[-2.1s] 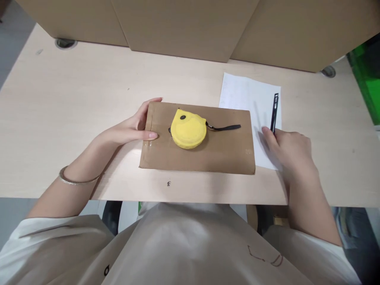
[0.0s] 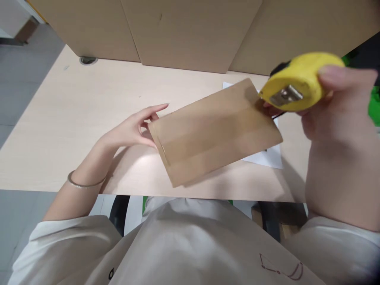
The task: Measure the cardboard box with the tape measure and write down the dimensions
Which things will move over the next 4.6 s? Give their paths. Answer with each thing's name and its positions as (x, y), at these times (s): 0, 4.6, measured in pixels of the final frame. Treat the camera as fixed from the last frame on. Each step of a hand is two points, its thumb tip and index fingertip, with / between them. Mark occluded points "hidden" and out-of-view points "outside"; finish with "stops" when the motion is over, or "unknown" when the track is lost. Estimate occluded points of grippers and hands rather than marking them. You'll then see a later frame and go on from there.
brown cardboard box: (214, 131) (176, 137)
yellow tape measure: (300, 82) (263, 49)
left hand: (163, 149)/(171, 109) (171, 100)/(162, 75)
right hand: (289, 74)/(267, 84) (255, 41)/(274, 33)

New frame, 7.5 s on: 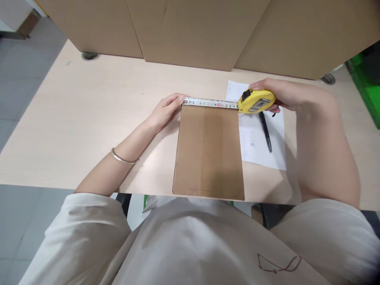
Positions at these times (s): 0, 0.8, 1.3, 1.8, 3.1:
brown cardboard box: (210, 148) (209, 147) (209, 146) (210, 144) (201, 132)
yellow tape measure: (256, 101) (209, 95) (210, 72) (251, 87) hidden
left hand: (189, 93)/(189, 102) (186, 92)/(188, 102) (169, 109)/(173, 105) (175, 191)/(168, 170) (172, 116)/(169, 97)
right hand: (247, 92)/(253, 102) (196, 84)/(212, 95) (196, 57)/(214, 68) (248, 76)/(253, 80) unknown

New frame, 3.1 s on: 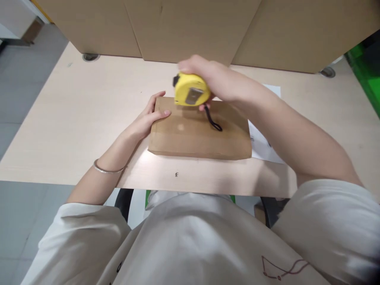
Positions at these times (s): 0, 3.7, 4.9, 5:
left hand: (171, 112)/(168, 94) (183, 163)/(161, 129) (268, 209)/(262, 166) (266, 206)/(258, 161)

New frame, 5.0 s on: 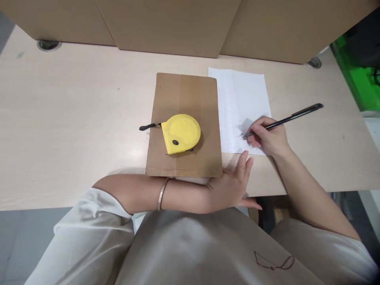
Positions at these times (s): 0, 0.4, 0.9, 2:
black pen: (281, 122) (279, 127) (284, 133) (286, 133)
left hand: (259, 204)/(250, 159) (249, 189)/(236, 158) (235, 188)/(245, 169) (231, 187)/(245, 171)
right hand: (238, 126)/(252, 132) (233, 137)/(248, 137) (239, 139)/(252, 140) (237, 139)/(253, 140)

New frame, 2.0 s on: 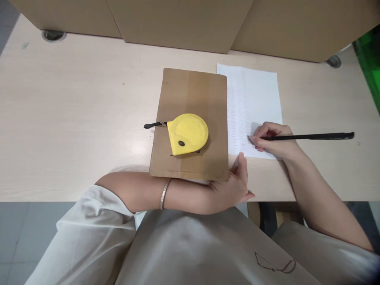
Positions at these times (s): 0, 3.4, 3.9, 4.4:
black pen: (297, 137) (291, 107) (257, 120) (260, 128)
right hand: (243, 140)/(260, 142) (268, 113)/(280, 136) (251, 128)/(266, 141) (233, 146)/(227, 103)

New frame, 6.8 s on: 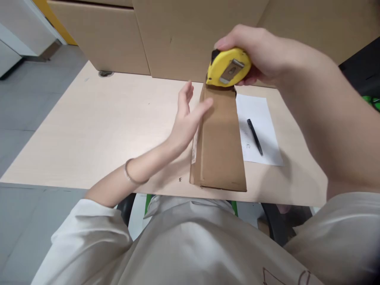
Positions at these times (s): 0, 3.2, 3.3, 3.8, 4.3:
brown cardboard box: (218, 139) (207, 143) (206, 142) (207, 145) (208, 148)
yellow tape measure: (228, 68) (259, 92) (252, 93) (205, 95) (199, 97)
left hand: (212, 99)/(200, 78) (196, 115)/(195, 110) (194, 115)/(194, 112) unknown
right hand: (216, 44)/(222, 59) (247, 80)/(257, 87) (242, 88)/(247, 91) (191, 98)/(199, 99) (180, 103)/(194, 104)

